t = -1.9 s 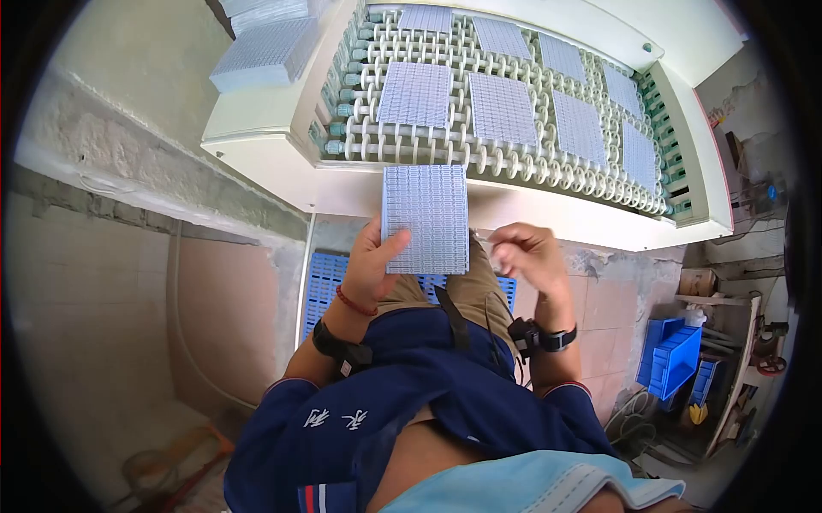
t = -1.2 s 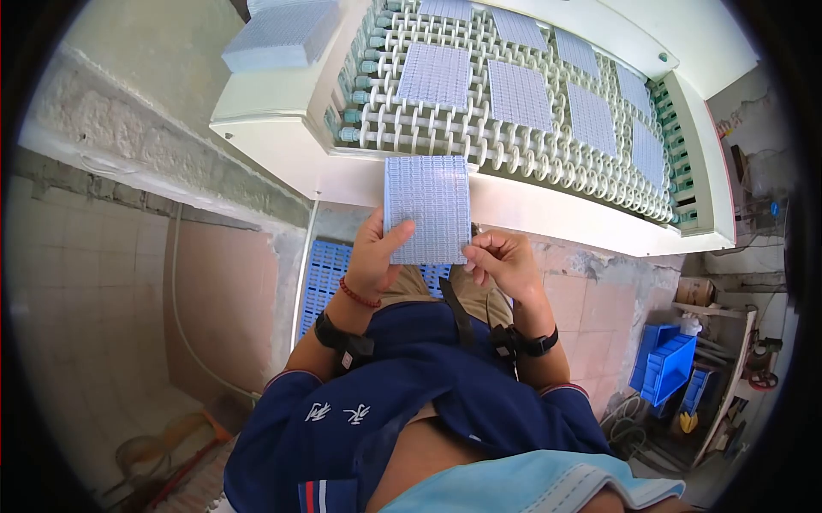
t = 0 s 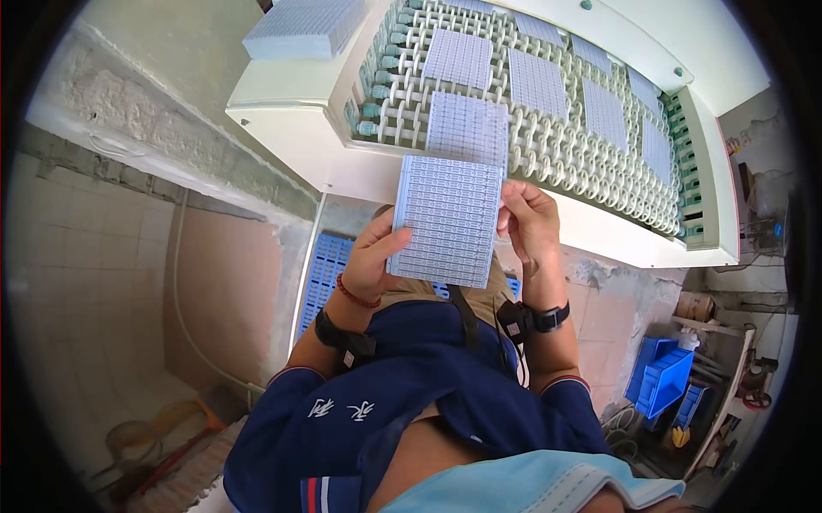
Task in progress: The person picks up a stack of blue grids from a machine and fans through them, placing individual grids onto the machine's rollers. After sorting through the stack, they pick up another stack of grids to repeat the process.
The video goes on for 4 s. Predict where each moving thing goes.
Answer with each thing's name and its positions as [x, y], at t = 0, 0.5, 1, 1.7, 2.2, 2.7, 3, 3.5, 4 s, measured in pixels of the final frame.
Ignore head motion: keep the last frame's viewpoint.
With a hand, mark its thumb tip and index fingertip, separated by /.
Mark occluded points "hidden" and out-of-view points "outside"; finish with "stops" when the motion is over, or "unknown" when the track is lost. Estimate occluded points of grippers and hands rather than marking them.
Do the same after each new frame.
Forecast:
stack of blue grids: [446, 221] [443, 205] [431, 208] [446, 208] [454, 212] [466, 198] [465, 196] [467, 194] [464, 189]
blue grid sheet: [467, 133] [455, 107] stops
blue grid sheet: hidden hidden [547, 149] [555, 127] stops
blue grid sheet: hidden hidden [553, 151] [617, 153] stops
blue grid sheet: hidden hidden [557, 153] [658, 194] [663, 178] stops
left hand: [405, 233]/[425, 207] [414, 221]/[428, 197] [409, 219]/[420, 197] [422, 220]/[434, 199] [432, 225]/[444, 206] [420, 218]/[444, 207] [423, 219]/[447, 209] [421, 216]/[446, 215] [426, 220]/[439, 217]
right hand: [508, 187]/[498, 189] [492, 230]/[487, 234] [584, 181]/[582, 188] [674, 217]/[673, 222] [506, 253]/[503, 251] [500, 240]/[494, 246] [502, 235]/[495, 242] [505, 232]/[497, 236] [501, 237]/[499, 234]

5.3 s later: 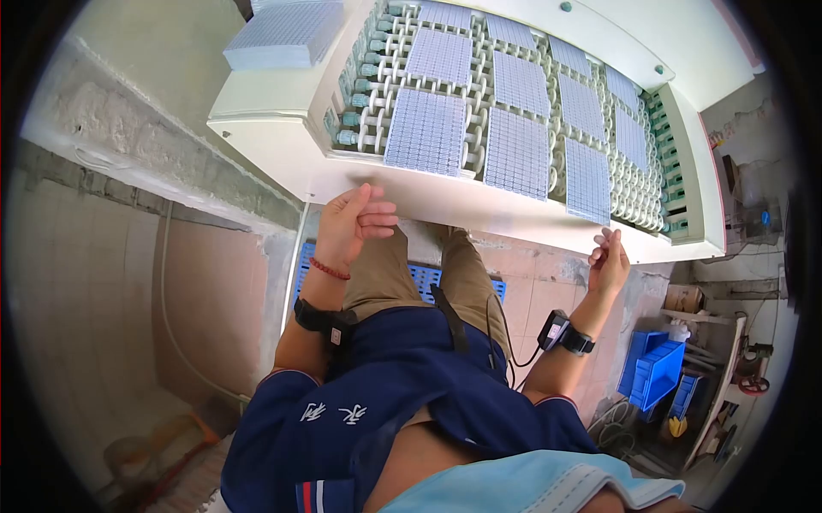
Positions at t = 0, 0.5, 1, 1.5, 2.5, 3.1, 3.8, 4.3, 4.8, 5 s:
stack of blue grids: [284, 31] [284, 31] [286, 28] [344, 27] [443, 183] [429, 203] [425, 240] [427, 235] [418, 211] [407, 209]
blue grid sheet: hidden hidden hidden hidden [569, 176] [655, 180] [633, 137] stops
blue grid sheet: hidden hidden hidden hidden hidden hidden [490, 186] [438, 143] [419, 110] [419, 110]
left hand: [364, 189]/[382, 193] [370, 212]/[384, 216] [349, 222]/[364, 225] [347, 205]/[363, 203] [440, 198]/[445, 173] [398, 215]/[416, 189] [385, 263]/[409, 227] [391, 263]/[407, 228] [394, 236]/[402, 209] [402, 231]/[410, 203]
right hand: [617, 233]/[604, 233] [517, 211]/[537, 146] [289, 58]/outside [351, 75]/outside [576, 205]/[572, 204] [669, 220]/[664, 222] [524, 228]/[518, 231] [488, 192]/[481, 195] [473, 221]/[470, 223] [499, 209]/[495, 212]

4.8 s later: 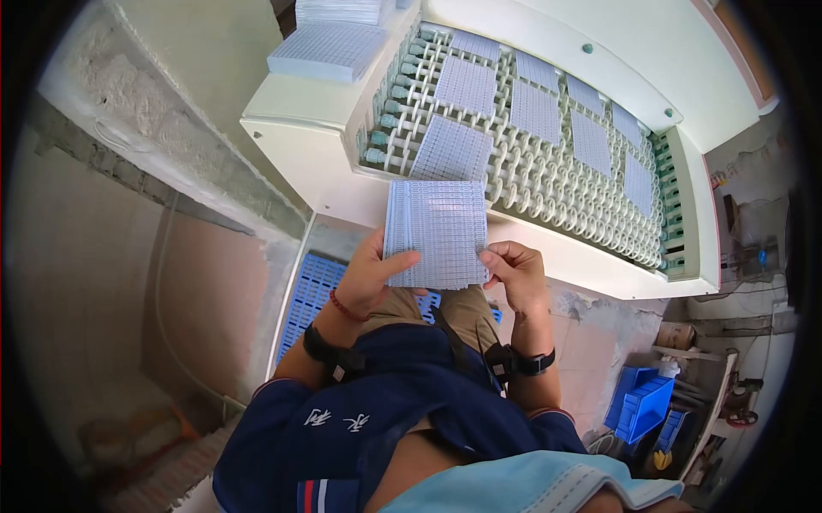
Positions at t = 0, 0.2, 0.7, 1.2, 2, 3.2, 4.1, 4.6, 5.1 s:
stack of blue grids: [435, 233] [426, 231] [425, 234] [438, 238] [448, 245] [446, 247] [446, 241] [434, 234] [426, 237]
blue grid sheet: hidden [471, 218] [547, 89] stops
blue grid sheet: hidden [474, 218] [594, 196] [606, 120] stops
blue grid sheet: hidden [477, 218] [596, 197] [646, 234] [642, 186] stops
blue grid sheet: hidden hidden hidden hidden hidden hidden hidden [497, 222] [470, 156]
left hand: [416, 255]/[424, 230] [424, 251]/[432, 226] [414, 252]/[422, 227] [422, 254]/[430, 230] [436, 263]/[442, 240] [434, 261]/[440, 240] [412, 246]/[439, 239] [409, 248]/[429, 237] [390, 264]/[411, 237]
right hand: [489, 248]/[485, 250] [513, 238]/[508, 241] [613, 221]/[609, 225] [657, 253]/[655, 259] [476, 269]/[473, 270] [473, 267]/[471, 270] [485, 266]/[481, 267] [524, 260]/[519, 261] [505, 194]/[498, 195]

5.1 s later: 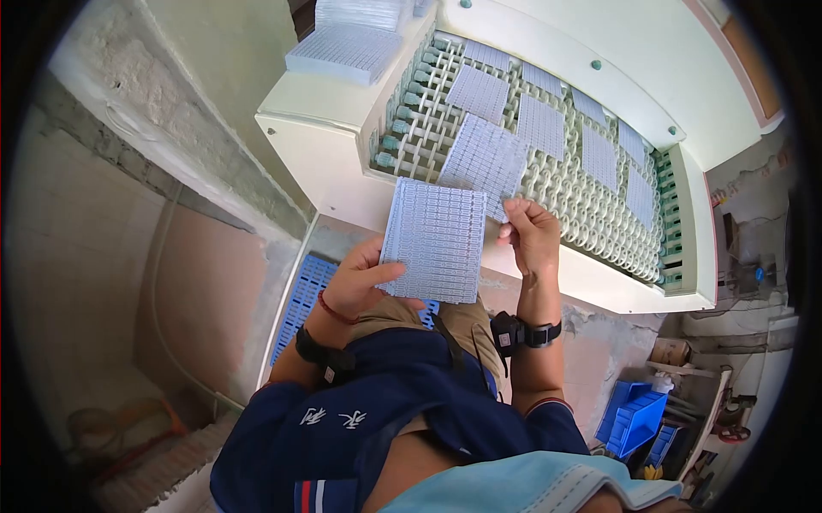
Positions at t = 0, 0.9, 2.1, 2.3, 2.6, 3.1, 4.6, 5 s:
stack of blue grids: [434, 241] [436, 235] [459, 243] [453, 244] [463, 246] [474, 237] hidden hidden
blue grid sheet: [484, 164] [490, 135] stops
blue grid sheet: hidden [547, 192] [564, 168] stops
blue grid sheet: hidden [551, 193] [613, 193] stops
blue grid sheet: hidden [555, 195] [653, 228] stops
left hand: [398, 265]/[419, 241] [420, 257]/[433, 237] [442, 264]/[452, 244] [438, 264]/[448, 245] [439, 261]/[453, 249] [438, 257]/[455, 256] [428, 210]/[436, 209] [414, 224]/[424, 223]
right hand: [511, 203]/[504, 205] [582, 215]/[578, 221] [512, 282]/[506, 276] [478, 289]/[475, 291] [488, 286]/[485, 289] [497, 280]/[492, 280] [622, 269]/[619, 272] [525, 226]/[547, 208]

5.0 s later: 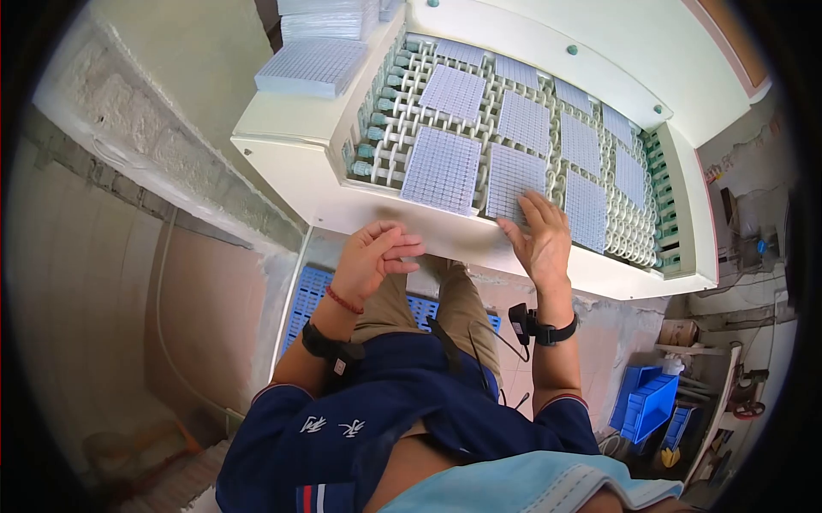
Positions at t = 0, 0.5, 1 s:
blue grid sheet: [516, 183] [480, 173] hidden
left hand: [393, 230]/[403, 228] [374, 237]/[383, 237] [338, 255]/[349, 253]
right hand: [505, 223]/[527, 201] [442, 180]/[470, 111] [319, 97]/[343, 31]

